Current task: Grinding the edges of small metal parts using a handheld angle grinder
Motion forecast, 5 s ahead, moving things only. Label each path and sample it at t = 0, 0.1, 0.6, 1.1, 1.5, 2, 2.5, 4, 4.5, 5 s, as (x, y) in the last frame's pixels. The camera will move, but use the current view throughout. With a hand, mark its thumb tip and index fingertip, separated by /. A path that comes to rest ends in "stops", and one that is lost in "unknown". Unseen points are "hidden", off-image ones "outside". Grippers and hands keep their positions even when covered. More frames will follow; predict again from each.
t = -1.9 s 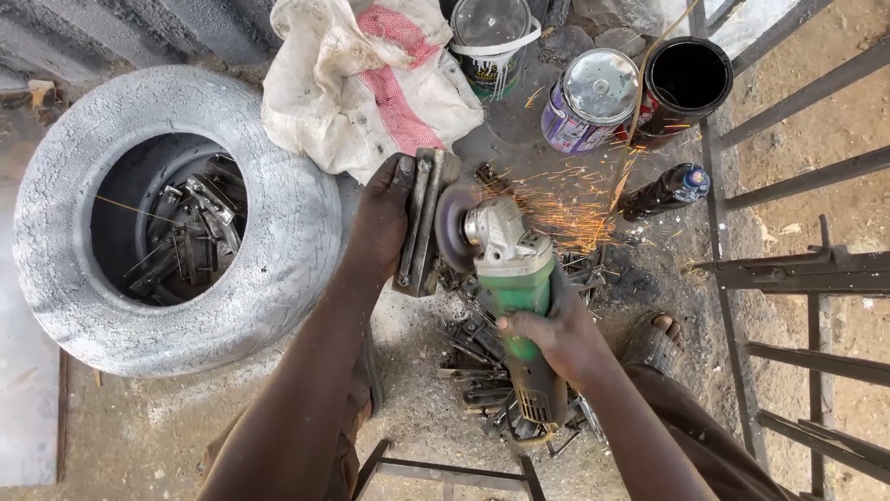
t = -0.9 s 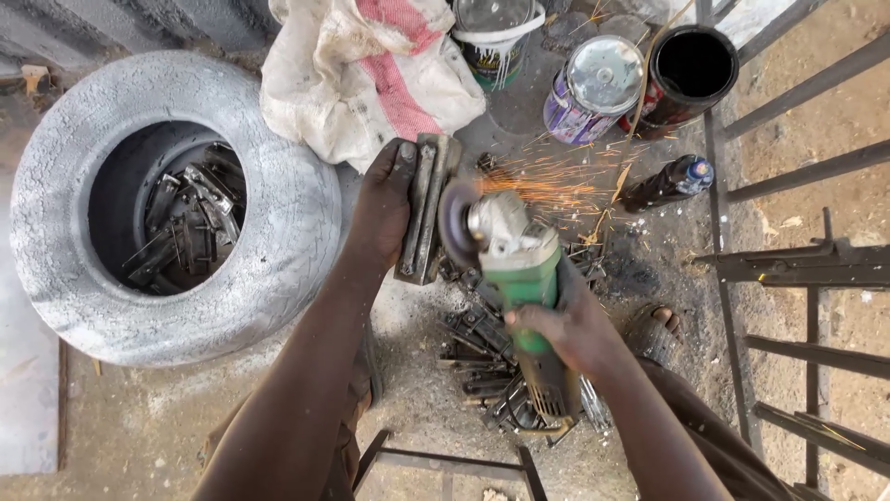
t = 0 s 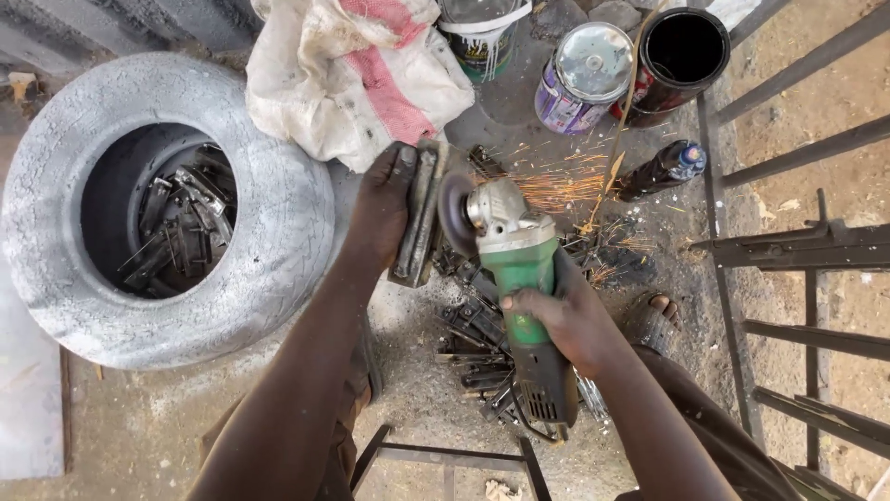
green angle grinder: (520, 271) (515, 279) (511, 289) (509, 280) (528, 251) (554, 243) (573, 235) (544, 243) stops
metal latch part: (420, 213) (418, 224) (417, 216) (417, 220) (421, 226) (441, 254) (449, 235) (452, 251) (453, 249) (446, 245)
left hand: (413, 156)/(436, 160) (414, 165)/(435, 166) (409, 154)/(426, 162) (407, 159)/(422, 160) (415, 170)/(433, 173) (441, 203)/(454, 202) (452, 204)/(458, 210) (462, 245)/(469, 226) (459, 244)/(466, 222) (449, 238)/(454, 219)
right hand: (494, 307)/(508, 265) (488, 315)/(502, 276) (484, 325)/(498, 281) (484, 318)/(502, 273) (495, 281)/(524, 232) (528, 271)/(568, 227) (539, 257)/(581, 229) (521, 276)/(563, 237) (528, 274)/(567, 238) (523, 279)/(563, 243)

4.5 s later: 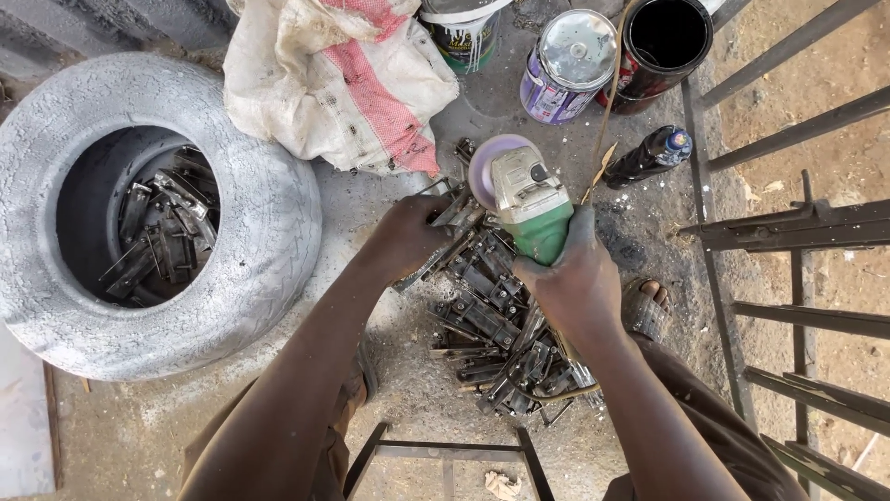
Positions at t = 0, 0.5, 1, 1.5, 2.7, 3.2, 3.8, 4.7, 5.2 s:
green angle grinder: (540, 231) (536, 235) (536, 233) (525, 235) (529, 232) (546, 228) (498, 265) stops
metal latch part: (444, 241) (436, 237) (441, 240) (442, 244) (446, 241) (428, 217) (385, 176) (360, 169) (368, 171)
left hand: (450, 236)/(456, 213) (440, 230)/(444, 211) (444, 238)/(452, 220) (471, 237)/(468, 226) (448, 229)/(451, 216) (430, 206)/(421, 199) (371, 156)/(365, 165) (336, 145)/(334, 154) (343, 147)/(342, 163)
right hand: (520, 264)/(559, 226) (515, 270)/(554, 232) (517, 268)/(555, 227) (505, 267)/(547, 229) (514, 269)/(554, 223) (525, 260)/(565, 226) (476, 299)/(509, 256) (487, 297)/(516, 254) (484, 295)/(517, 248)

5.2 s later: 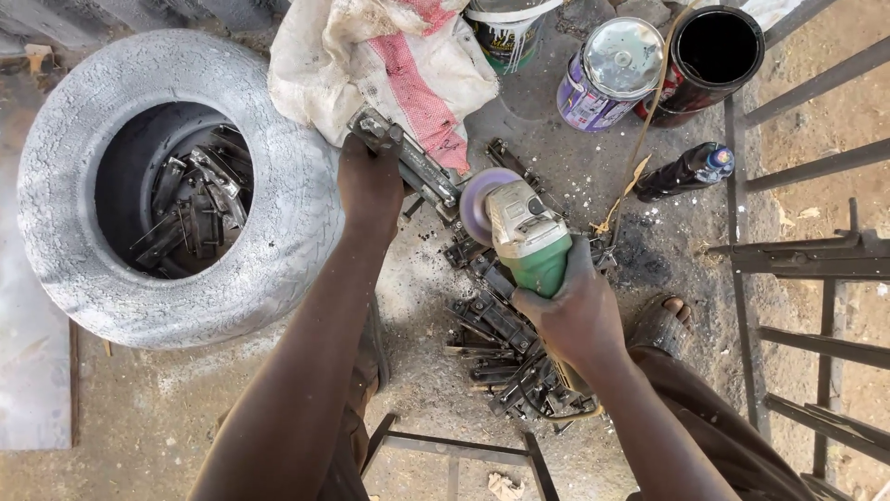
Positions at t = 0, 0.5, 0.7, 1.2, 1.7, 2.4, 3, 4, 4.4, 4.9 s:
green angle grinder: (538, 263) (525, 272) (524, 273) (533, 271) (544, 261) (559, 253) (545, 263) (529, 292) (538, 278) (541, 275)
metal latch part: (410, 163) (418, 160) (419, 163) (410, 149) (428, 161) (429, 165) (408, 159) (418, 154) (402, 148) (411, 150)
left hand: (389, 136)/(385, 152) (399, 139)/(393, 152) (402, 147)/(398, 157) (392, 131)/(388, 144) (413, 140)/(406, 154) (403, 144)/(403, 154) (369, 129)/(393, 131) (378, 114)/(405, 115) (355, 119)/(390, 108) (373, 129)/(401, 113)
right hand: (518, 296)/(554, 251) (507, 306)/(542, 263) (504, 306)/(542, 265) (515, 306)/(545, 263) (525, 293)/(562, 256) (535, 286)/(575, 254) (509, 299)/(540, 249) (522, 336)/(525, 268) (517, 323)/(536, 258) (518, 316)/(545, 256)

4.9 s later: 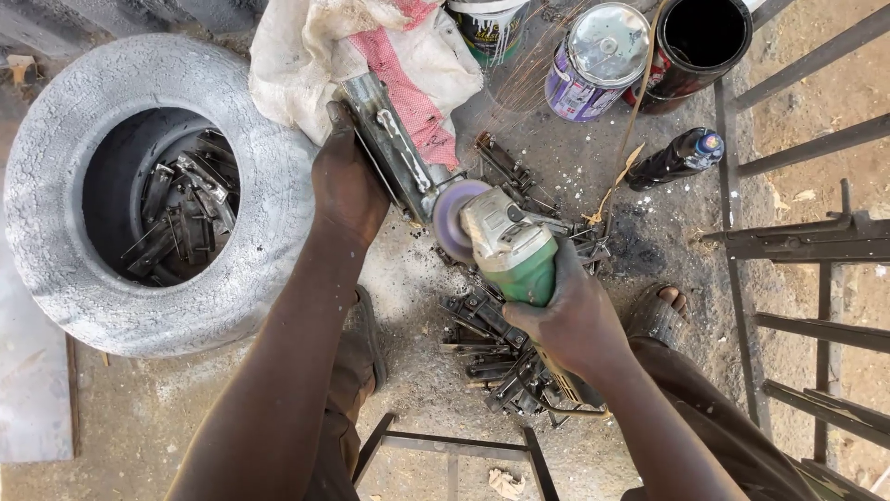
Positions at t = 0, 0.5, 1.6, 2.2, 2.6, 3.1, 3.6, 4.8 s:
green angle grinder: (524, 270) (533, 265) (581, 229) (528, 262) (540, 253) (534, 253) (530, 257) (543, 254)
metal latch part: (389, 147) (400, 152) (470, 220) (428, 153) (446, 177) (448, 179) (441, 183) (400, 175)
left hand: (349, 127)/(377, 110) (357, 127)/(389, 107) (456, 157)/(479, 182) (394, 125)/(407, 113) (434, 143)/(450, 131) (433, 150)/(451, 137) (424, 151)/(441, 141) (376, 148)/(374, 146)
right hand: (502, 312)/(528, 251) (510, 307)/(538, 252) (541, 252)/(584, 218) (529, 293)/(520, 270) (530, 277)/(516, 257) (526, 276)/(517, 261) (519, 282)/(510, 265) (507, 272)/(531, 251)

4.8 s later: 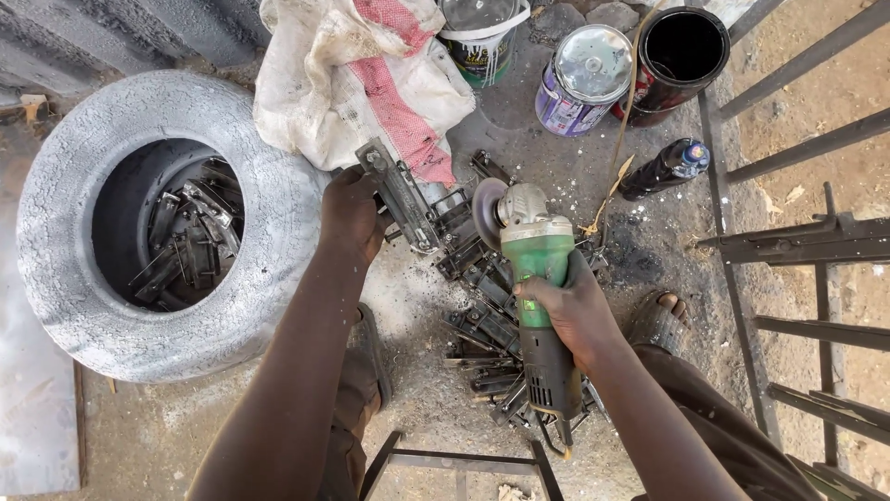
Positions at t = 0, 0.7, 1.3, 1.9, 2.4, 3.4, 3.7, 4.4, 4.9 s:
green angle grinder: (538, 267) (538, 261) (580, 245) (620, 258) (618, 248) (660, 242) (631, 247) (532, 271) (529, 271)
metal latch part: (399, 196) (371, 194) (175, 247) stops
metal latch part: hidden hidden hidden hidden (478, 331) (418, 189) (444, 206) (428, 196) (436, 218)
left hand: (374, 172)/(373, 170) (341, 185)/(343, 187) (362, 218)/(354, 213) (466, 336)/(466, 320) (462, 328)/(455, 335) (414, 228)/(407, 218) (421, 201)/(436, 199) (393, 148)/(427, 164) (413, 166)/(439, 174)
right hand: (504, 286)/(526, 265) (502, 282)/(528, 264) (553, 265)/(572, 239) (607, 276)/(606, 264) (593, 264)/(601, 256) (629, 255)/(636, 246) (594, 260)/(609, 251) (503, 300)/(522, 269) (488, 304)/(512, 259)

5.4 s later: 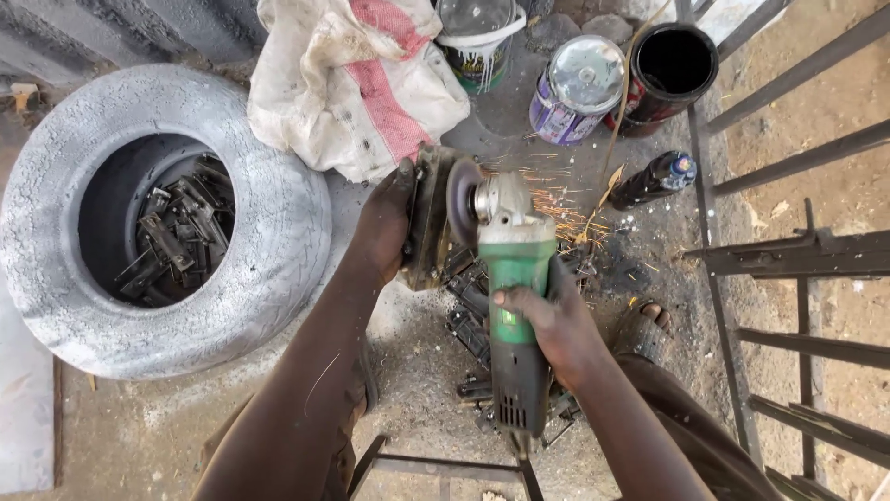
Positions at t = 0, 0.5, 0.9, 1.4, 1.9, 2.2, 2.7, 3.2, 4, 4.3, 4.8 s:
green angle grinder: (519, 273) (515, 276) (526, 276) (517, 278) (522, 267) (515, 270) (500, 278) (501, 284) (500, 280) (509, 277) (504, 271)
metal latch part: (431, 217) (423, 217) (430, 225) (424, 226) (425, 238) (423, 230) (406, 223) stops
left hand: (409, 161)/(431, 169) (403, 161)/(423, 168) (425, 170)/(437, 171) (416, 165)/(437, 169) (425, 179)/(433, 187) (417, 188)/(437, 191) (401, 180)/(424, 188) (383, 205)/(402, 210) (383, 224)/(403, 229) (387, 229)/(407, 234) (384, 231)/(405, 236)
right hand: (483, 303)/(504, 266) (486, 309)/(506, 269) (491, 306)/(512, 271) (486, 305)/(506, 268) (493, 298)/(511, 261) (483, 307)/(511, 252) (477, 322)/(499, 262) (482, 329)/(501, 261) (487, 321)/(507, 259) (498, 318)/(515, 261) (492, 312)/(512, 254)

